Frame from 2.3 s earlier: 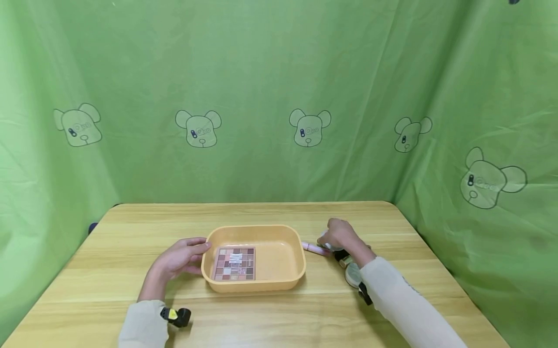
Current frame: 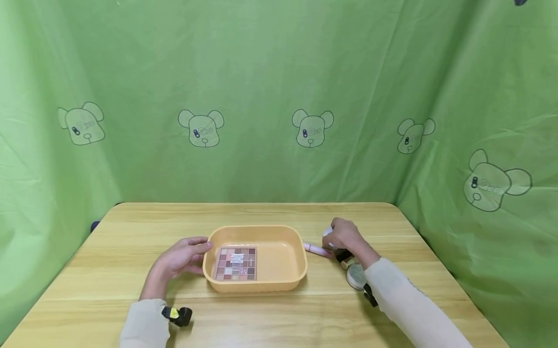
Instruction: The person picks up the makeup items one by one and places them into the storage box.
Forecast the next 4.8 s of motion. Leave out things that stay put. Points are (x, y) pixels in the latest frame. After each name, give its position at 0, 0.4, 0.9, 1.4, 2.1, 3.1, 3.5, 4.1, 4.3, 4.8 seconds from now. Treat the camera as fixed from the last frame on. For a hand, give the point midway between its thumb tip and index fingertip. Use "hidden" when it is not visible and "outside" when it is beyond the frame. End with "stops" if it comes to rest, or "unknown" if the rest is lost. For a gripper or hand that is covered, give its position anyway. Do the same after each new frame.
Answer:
pale iridescent round compact: (335, 236) (330, 228) (315, 223) (297, 225) (275, 249) (273, 265) (273, 265) (271, 268) stops
right hand: (342, 237) (337, 229) (323, 222) (304, 225) (283, 251) (280, 268) stops

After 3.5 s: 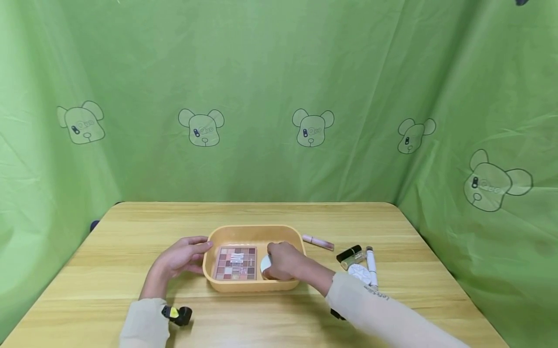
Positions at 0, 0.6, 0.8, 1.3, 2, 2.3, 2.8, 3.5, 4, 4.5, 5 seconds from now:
right hand: (281, 265) (284, 265) (283, 267) (283, 267) (283, 267) (282, 266) (282, 263) (287, 248) (302, 231) (320, 228) (335, 233)

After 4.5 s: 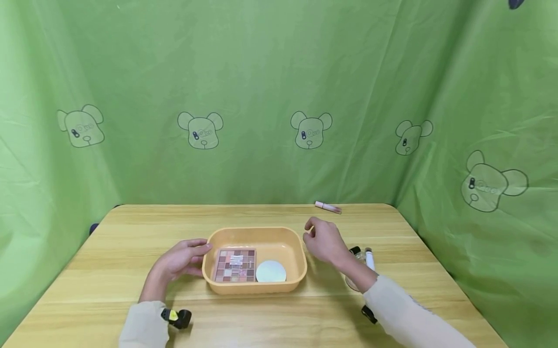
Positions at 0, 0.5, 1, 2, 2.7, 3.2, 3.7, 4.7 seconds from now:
round powder jar with white patterned lid: (356, 278) (356, 278) (356, 278) (356, 278) (358, 278) (358, 278) (357, 278) (348, 267)
right hand: (319, 230) (333, 234) (346, 246) (359, 262) (358, 273) (363, 275) (363, 272) (353, 258)

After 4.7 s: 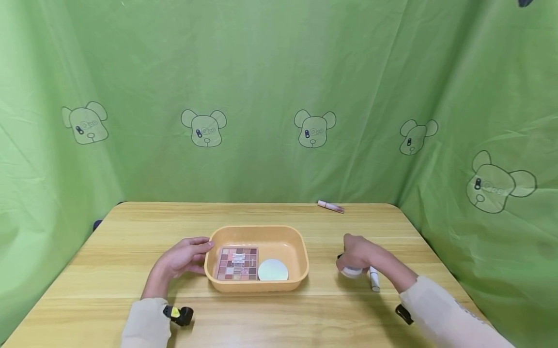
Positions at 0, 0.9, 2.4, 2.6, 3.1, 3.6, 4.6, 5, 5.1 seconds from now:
round powder jar with white patterned lid: (351, 267) (342, 256) (292, 232) (286, 234) (278, 242) (277, 246) (269, 248) stops
right hand: (356, 258) (347, 250) (302, 231) (295, 234) (287, 242) (285, 246) (280, 247) stops

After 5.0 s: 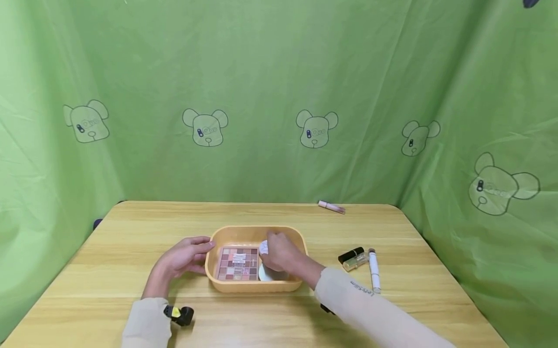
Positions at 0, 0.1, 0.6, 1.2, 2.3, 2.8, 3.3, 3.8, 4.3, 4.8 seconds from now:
right hand: (279, 248) (279, 248) (288, 227) (317, 206) (346, 210) (349, 213) (350, 212) (346, 212) (347, 211) (348, 218)

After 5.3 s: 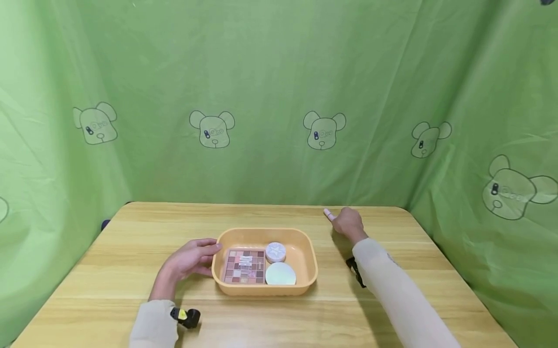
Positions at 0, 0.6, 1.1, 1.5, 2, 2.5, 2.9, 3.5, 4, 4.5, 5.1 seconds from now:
pink lip gloss tube: (333, 219) (333, 222) (334, 227) (334, 226) (333, 226) (332, 231) (331, 235) (330, 240) stops
right hand: (346, 219) (349, 232) (348, 239) (349, 235) (348, 234) (347, 238) (346, 241) (345, 247) stops

